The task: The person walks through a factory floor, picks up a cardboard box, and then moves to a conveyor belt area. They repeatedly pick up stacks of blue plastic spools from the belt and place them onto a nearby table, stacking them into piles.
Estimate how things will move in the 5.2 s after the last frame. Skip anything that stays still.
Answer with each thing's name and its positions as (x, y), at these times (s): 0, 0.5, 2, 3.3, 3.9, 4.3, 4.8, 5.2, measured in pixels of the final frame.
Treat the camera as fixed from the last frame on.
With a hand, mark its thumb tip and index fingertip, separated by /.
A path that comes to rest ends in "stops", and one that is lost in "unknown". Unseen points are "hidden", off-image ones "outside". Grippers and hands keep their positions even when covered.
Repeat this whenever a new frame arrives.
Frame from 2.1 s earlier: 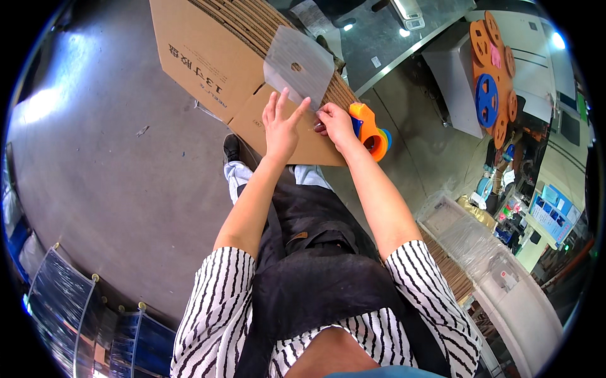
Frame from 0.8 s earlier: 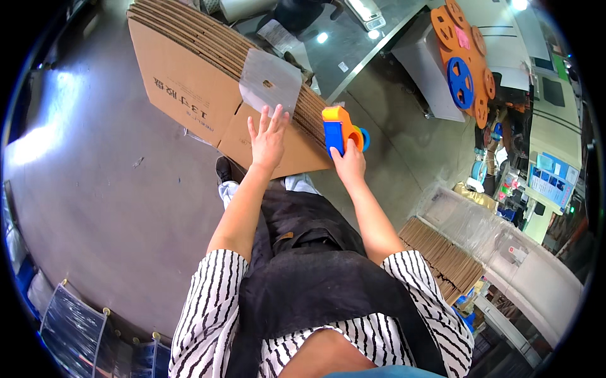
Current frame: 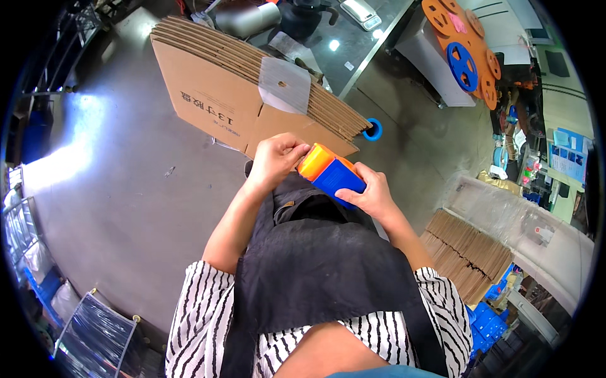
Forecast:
orange and blue tape dispenser: (331, 174) (323, 159) (330, 169) (340, 124) (335, 66) stops
left hand: (305, 149)/(305, 152) (280, 136)/(278, 138) (294, 143)/(285, 113) (321, 139)/(320, 101) (281, 119)/(259, 78) (297, 88)/(289, 52) (264, 69)/(248, 55) (264, 73)/(247, 61)
right hand: (337, 194)/(348, 171) (325, 180)/(342, 162) (336, 194)/(346, 170) (335, 136)/(352, 127) (326, 70)/(336, 61) (301, 109)/(302, 104) (319, 68)/(313, 69) (312, 68)/(307, 70)

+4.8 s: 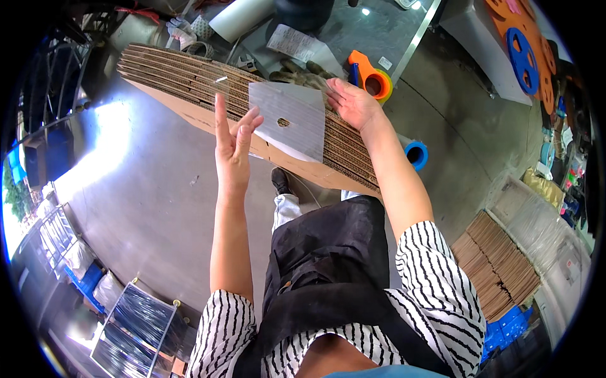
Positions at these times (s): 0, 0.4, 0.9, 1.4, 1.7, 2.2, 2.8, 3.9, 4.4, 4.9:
translucent plastic sheet with a hole: (287, 120) (287, 120) (287, 120) (292, 116) (260, 152) (142, 360) outside (81, 297) (40, 222) (25, 149)
left hand: (243, 122)/(218, 98) (246, 126)/(222, 104) (252, 131)/(227, 109) (243, 133)/(222, 110) (193, 189)/(196, 164) (164, 342)/(158, 326) (148, 353)/(138, 350) (79, 297)/(70, 276) (43, 223)/(42, 219) (24, 142)/(23, 140)
right hand: (338, 81)/(331, 79) (327, 82)/(322, 82) (323, 86)/(321, 85) (326, 89)/(327, 75) (308, 144)/(317, 101) (194, 340)/outside outside (63, 283)/(46, 271) (30, 208)/(21, 192) (90, 105)/(99, 90)

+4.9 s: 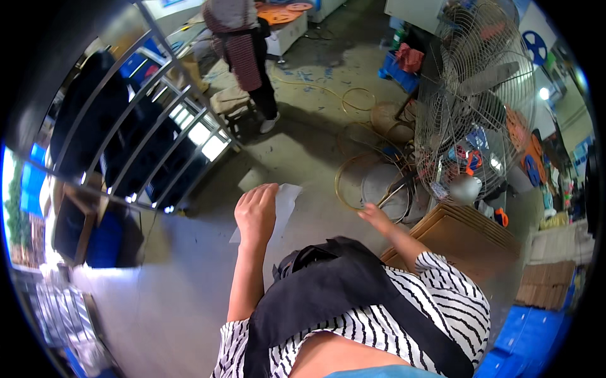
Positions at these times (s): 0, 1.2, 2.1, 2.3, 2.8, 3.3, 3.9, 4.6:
translucent plastic sheet with a hole: (280, 210) outside outside outside outside outside outside outside
left hand: (270, 194)/(274, 188) outside outside outside outside outside outside outside
right hand: (360, 216)/(365, 204) (390, 114)/(390, 118) (343, 7)/(343, 7) (363, 28)/(364, 31) (374, 21)/(376, 23) outside (357, 1)/(356, 2) outside

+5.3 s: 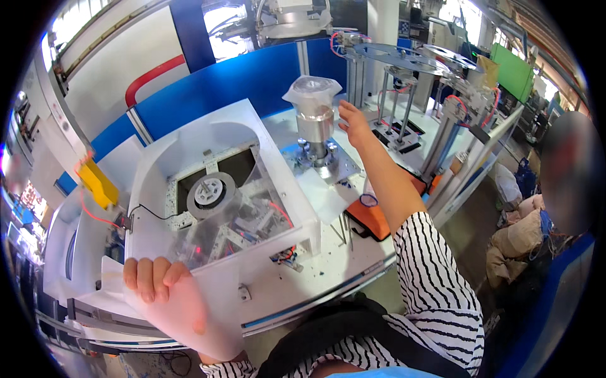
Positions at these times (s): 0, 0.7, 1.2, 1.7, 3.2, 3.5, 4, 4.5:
translucent plastic sheet with a hole: (189, 314) (226, 294) (232, 298) (227, 298) (313, 268) (375, 251) (386, 244) (390, 232)
crumpled translucent plastic cover: (312, 91) (315, 90) (312, 89) (308, 91) (304, 89) (299, 92) (303, 90) hidden
left hand: (131, 309)/(136, 285) (158, 290)/(158, 277) (161, 297)/(164, 283) (161, 287)/(165, 283) (282, 258)/(275, 245) (364, 237)/(386, 247) (374, 232)/(391, 239) (387, 215)/(401, 221)
right hand: (340, 107)/(340, 102) (337, 97)/(336, 98) (339, 95)/(337, 101) (331, 102)/(330, 107) (326, 83)/(317, 84) (320, 87)/(313, 86) (315, 86)/(312, 88) (324, 109)/(326, 113)

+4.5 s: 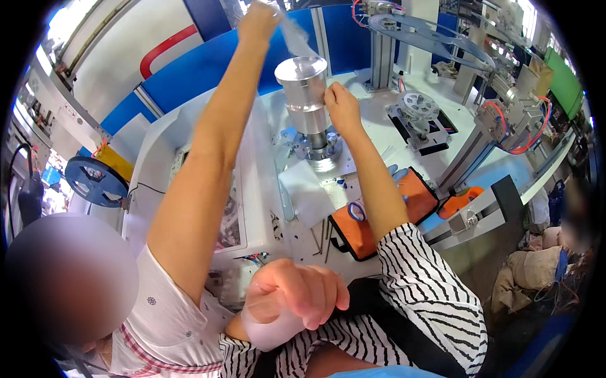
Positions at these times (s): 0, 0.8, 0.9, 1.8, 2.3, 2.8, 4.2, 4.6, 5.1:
translucent plastic sheet with a hole: (272, 322) (307, 278) (300, 287) (253, 82) (281, 77) (310, 76) (305, 76) stops
left hand: (284, 298)/(299, 311) (323, 221)/(341, 234) (322, 207)/(339, 223) (256, 23)/(260, 27) (300, 23)/(298, 25) (314, 28)/(313, 28) unknown
right hand: (329, 90)/(334, 94) (368, 122)/(368, 112) (376, 123)/(373, 119) (322, 68)/(320, 66) (351, 109)/(359, 109) (346, 58)/(355, 58) (352, 84)/(356, 71) (348, 89)/(337, 81) (364, 87)/(352, 77)

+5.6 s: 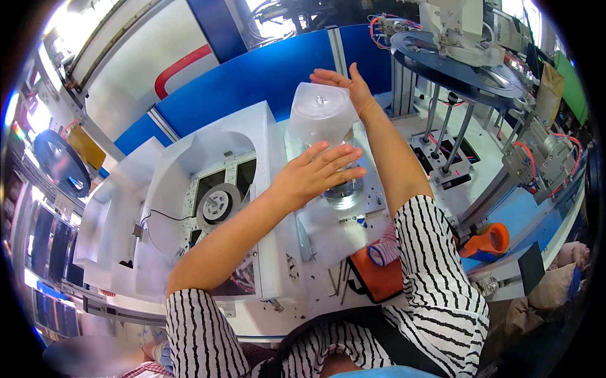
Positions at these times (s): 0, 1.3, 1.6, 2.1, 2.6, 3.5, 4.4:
left hand: (329, 177)/(362, 165) (337, 181)/(358, 174) (335, 189)/(361, 179) (341, 239)/(353, 219) (329, 368)/(342, 340) (341, 362)/(349, 329) outside
right hand: (355, 65)/(319, 73) (343, 107)/(338, 109) (383, 140)/(377, 134) (334, 159)/(328, 155) (381, 133)/(383, 121) (392, 173)/(391, 160) (387, 176)/(400, 161)

